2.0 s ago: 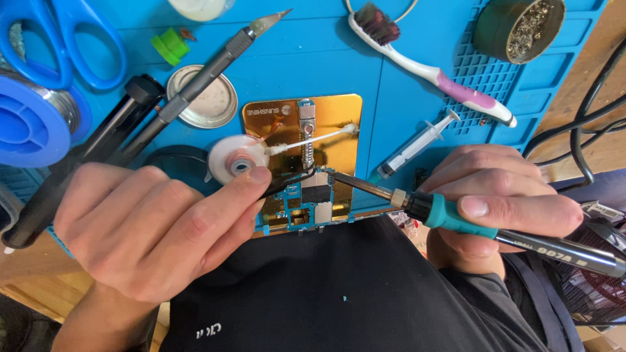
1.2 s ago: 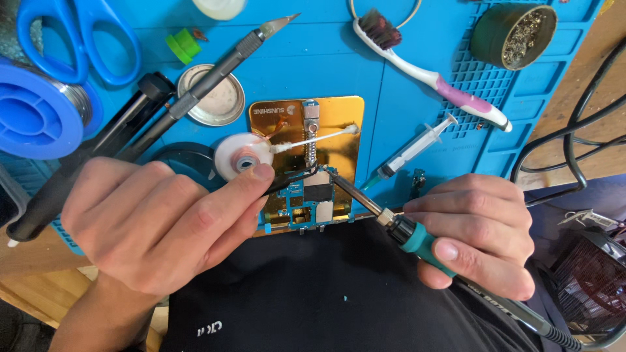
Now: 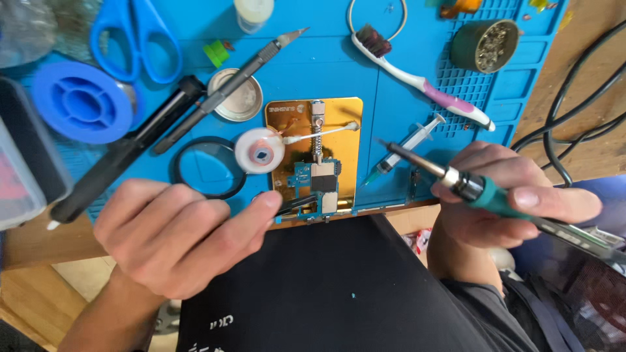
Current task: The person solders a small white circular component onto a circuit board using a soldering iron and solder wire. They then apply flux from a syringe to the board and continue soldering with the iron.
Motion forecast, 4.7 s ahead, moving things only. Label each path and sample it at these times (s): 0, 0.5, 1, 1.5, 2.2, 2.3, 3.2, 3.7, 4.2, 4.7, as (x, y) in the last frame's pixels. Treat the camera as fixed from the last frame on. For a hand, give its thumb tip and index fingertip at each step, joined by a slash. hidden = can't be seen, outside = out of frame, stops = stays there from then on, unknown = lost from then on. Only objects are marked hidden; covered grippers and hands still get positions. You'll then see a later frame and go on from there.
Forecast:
soldering iron with teal grip: (492, 198) (534, 196) (542, 206) (568, 212) (599, 226) (602, 215) outside outside outside outside
black tweezers: (289, 205) (236, 215) (232, 249) stops
green and white flux syringe: (253, 14) (253, 14) (261, 7) (300, 102) (409, 210) (408, 210) (470, 185) (559, 154) (527, 188) (471, 231)
grey metal craft knife: (225, 91) (225, 91) (225, 91) (225, 91) (225, 91) (225, 91) (267, 122) (240, 177) (253, 146) (224, 148)
left hand: (253, 214)/(275, 199) (235, 211)/(226, 196) (272, 26)/outside (316, 141)/(270, 115) (442, 264)/(396, 216) (439, 268)/(399, 210) (259, 142)/(253, 141) (241, 306)/(226, 232) (236, 250)/(247, 184) (264, 235)/(261, 166)
right hand: (530, 238)/(519, 196) (519, 230)/(557, 210) (526, 250)/(536, 236) (447, 237)/(583, 257) (415, 256)/(546, 296) (415, 243)/(547, 277) (470, 203)/(608, 228) (585, 211)/outside (571, 257)/outside (491, 290)/outside

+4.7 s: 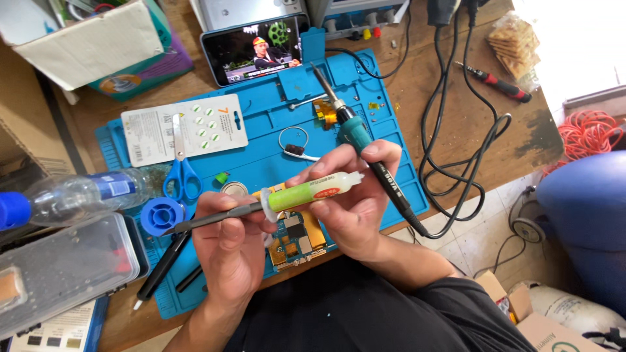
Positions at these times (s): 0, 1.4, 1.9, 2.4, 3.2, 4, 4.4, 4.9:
soldering iron with teal grip: (356, 134) (348, 145) (348, 145) (349, 146) (392, 129) (361, 144) (352, 160) (370, 134)
green and white flux syringe: (311, 193) (304, 205) (304, 207) (307, 205) (352, 180) (313, 190) (299, 192) (305, 191)
grey metal craft knife: (223, 215) (223, 227) (221, 230) (221, 230) (226, 177) (234, 177) stops
left hand: (232, 223)/(233, 206) (239, 231)/(239, 220) (239, 234)/(238, 222) (240, 230)/(238, 220) (227, 181)/(216, 179) (299, 210)/(287, 182) (301, 201)/(288, 187) (292, 207)/(289, 184)
right hand: (315, 206)/(361, 159) (302, 221)/(353, 180) (301, 224)/(354, 183) (306, 218)/(356, 178) (346, 194)/(400, 155) (312, 203)/(359, 175) (301, 210)/(343, 189) (337, 195)/(378, 164)

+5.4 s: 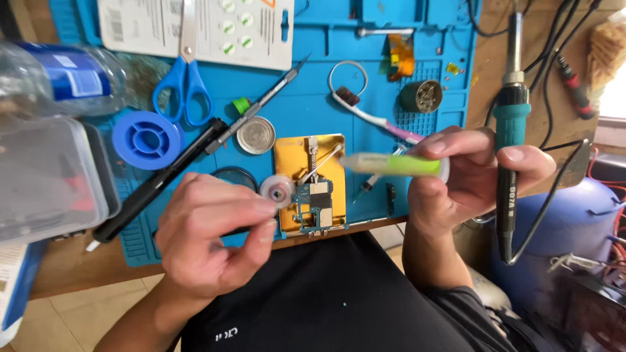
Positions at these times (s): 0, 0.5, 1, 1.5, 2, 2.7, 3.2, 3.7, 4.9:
soldering iron with teal grip: (512, 125) (463, 131) (466, 150) (464, 156) (464, 170) (453, 151) (463, 166) (467, 169) (494, 138)
green and white flux syringe: (395, 165) (367, 176) (364, 184) (361, 184) (365, 190) (363, 180) (362, 187) (364, 187) (396, 198)
left hand: (267, 217)/(262, 208) (263, 179)/(286, 196) (264, 178)/(286, 190) (268, 180)/(285, 190) (258, 184)/(280, 192) (266, 182)/(289, 196) outside/(252, 350) outside/(258, 339) (328, 205)/(310, 191)
right hand: (431, 177)/(498, 163) (397, 187)/(458, 159) (386, 194)/(423, 174) (380, 194)/(414, 182) (391, 209)/(452, 202) (392, 188)/(443, 181) (388, 203)/(446, 196) (389, 206)/(449, 200) (434, 198)/(487, 173)

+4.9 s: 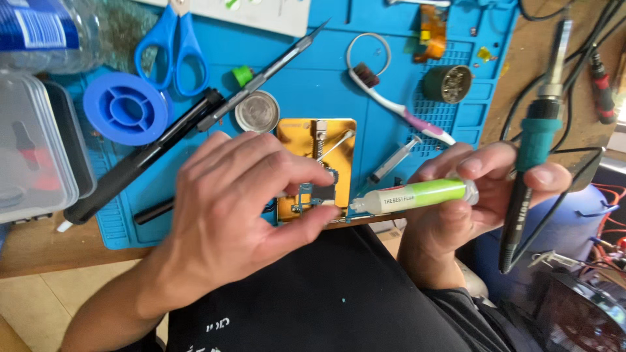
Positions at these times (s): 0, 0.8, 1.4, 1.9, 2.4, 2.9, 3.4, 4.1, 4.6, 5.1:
soldering iron with teal grip: (538, 141) (588, 153) (486, 125) (463, 101) outside outside outside (591, 157) outside (564, 111)
green and white flux syringe: (414, 197) (336, 189) (308, 185) (310, 203) (254, 170) (292, 180) (282, 182) (311, 211) (302, 207) (257, 197)
purple and white toothbrush: (403, 110) (403, 110) (405, 108) (404, 113) (547, 179) (532, 195) (532, 197) (491, 207) (569, 191) (420, 106)
left hand: (342, 201)/(322, 183) (350, 215)/(333, 172) (325, 200)/(306, 162) (326, 224)/(317, 180) (255, 199)/(250, 142) (289, 211)/(295, 154) (281, 214)/(283, 154) (311, 243)/(312, 192) (303, 240)/(306, 180) (262, 230)/(249, 176)
right hand: (457, 200)/(522, 179) (483, 185)/(554, 187) (437, 128)/(443, 136) (417, 114)/(428, 128) (527, 183)/(619, 195) (554, 223)/(619, 210) (565, 224)/outside (491, 243)/(508, 211) (530, 217)/(610, 205) (420, 136)/(515, 156)

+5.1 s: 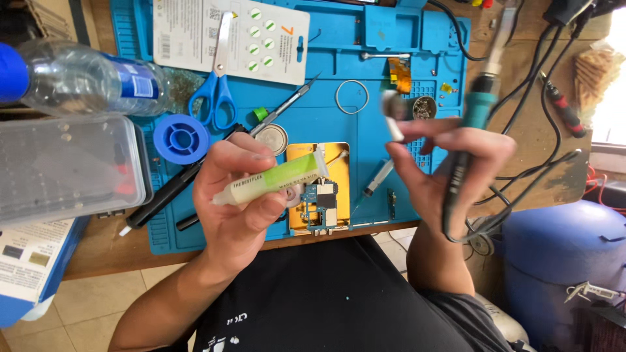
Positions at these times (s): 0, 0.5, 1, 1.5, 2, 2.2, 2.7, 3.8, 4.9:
soldering iron with teal grip: (477, 111) (436, 139) (413, 128) (502, 128) (446, 151) (454, 165) (469, 193) (447, 167) (440, 158)
green and white flux syringe: (271, 179) (330, 196) (337, 204) (421, 170) (373, 185) (376, 194) (381, 208) (374, 194) (372, 189)
purple and white toothbrush: (395, 127) (347, 131) stops
left hand: (274, 199)/(265, 167) (339, 209)/(332, 183) (344, 219)/(341, 195) (267, 188)/(223, 134) (263, 206)/(241, 167) (263, 205)/(247, 169) (266, 209)/(262, 176) (268, 194)/(273, 183) (271, 197)/(278, 188)
right hand: (390, 142)/(451, 145) (381, 217)/(427, 178) (370, 207)/(411, 163) (441, 184)/(493, 163) (387, 209)/(430, 178) (400, 224)/(430, 191) (387, 223)/(396, 204) (385, 225)/(416, 188) (380, 214)/(418, 182)

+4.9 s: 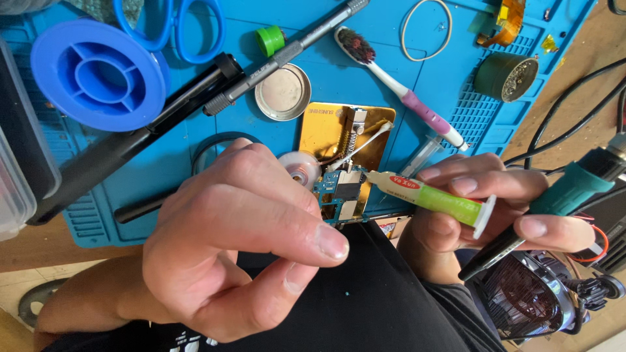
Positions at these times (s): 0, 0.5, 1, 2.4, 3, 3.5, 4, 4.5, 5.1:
soldering iron with teal grip: (565, 193) (561, 186) (556, 192) (582, 186) outside (625, 270) (622, 275) outside outside
green and white flux syringe: (427, 197) (424, 194) (419, 195) (447, 196) (521, 251) (447, 284) (228, 246) (154, 208) (442, 210)
left hand: (306, 249)/(323, 240) (310, 246)/(326, 243) (310, 249)/(331, 242) (316, 252)/(336, 247) (407, 266)/(416, 224) (437, 297)/(444, 245) (223, 236)/(211, 242) (163, 205)/(121, 205) (434, 225)/(444, 204)
right hand: (424, 226)/(523, 226) (420, 224)/(520, 223) (453, 241)/(506, 227) (461, 216)/(542, 220) (515, 279)/outside (442, 287)/(567, 324) outside/(607, 292) outside/(581, 281) outside

